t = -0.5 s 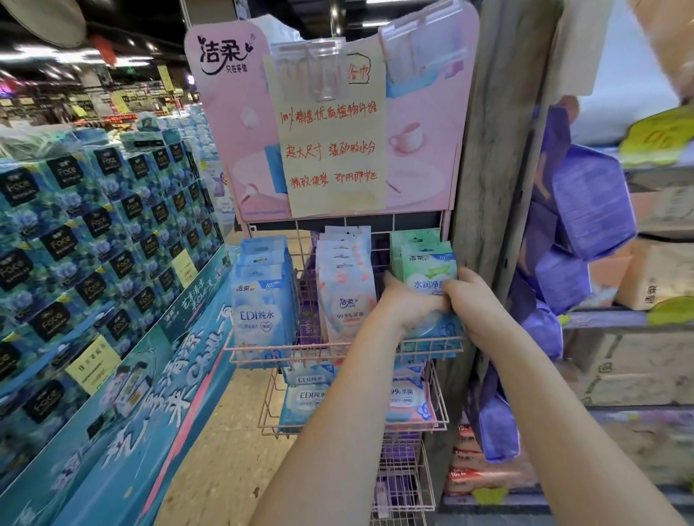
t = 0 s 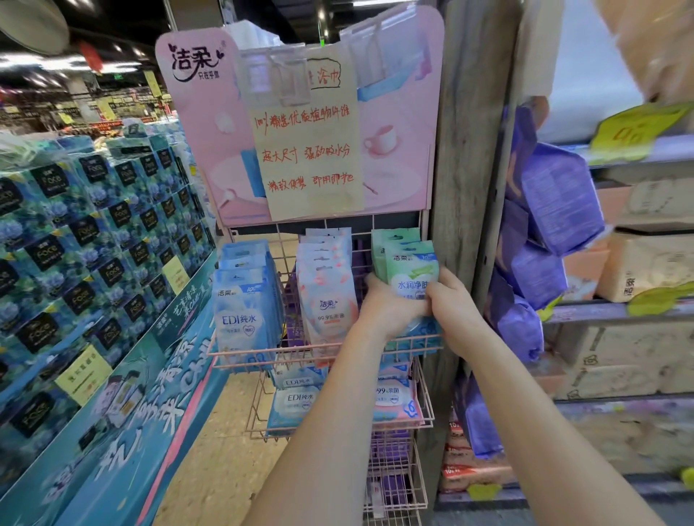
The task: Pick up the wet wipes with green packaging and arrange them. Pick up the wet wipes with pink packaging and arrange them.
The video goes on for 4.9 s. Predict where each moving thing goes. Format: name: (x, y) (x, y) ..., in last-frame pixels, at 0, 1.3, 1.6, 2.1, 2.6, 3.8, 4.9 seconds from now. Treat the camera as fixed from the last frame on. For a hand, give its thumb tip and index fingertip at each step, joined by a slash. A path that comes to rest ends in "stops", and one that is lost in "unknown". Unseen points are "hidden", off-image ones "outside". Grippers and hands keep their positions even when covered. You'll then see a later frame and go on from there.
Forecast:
bunch of green wet wipe packs: (408, 278) (409, 261) (403, 277) (405, 277) (404, 268) (406, 268) (404, 281)
left hand: (438, 306)/(383, 281) (429, 301)/(378, 246) (423, 320)/(373, 263) (422, 327)/(376, 279) (438, 307)/(382, 252) (429, 303)/(386, 256) (403, 308)/(373, 268)
right hand: (428, 295)/(411, 271) (416, 296)/(406, 249) (415, 309)/(408, 273) (413, 315)/(405, 279) (406, 305)/(421, 263) (404, 299)/(411, 263) (407, 304)/(411, 279)

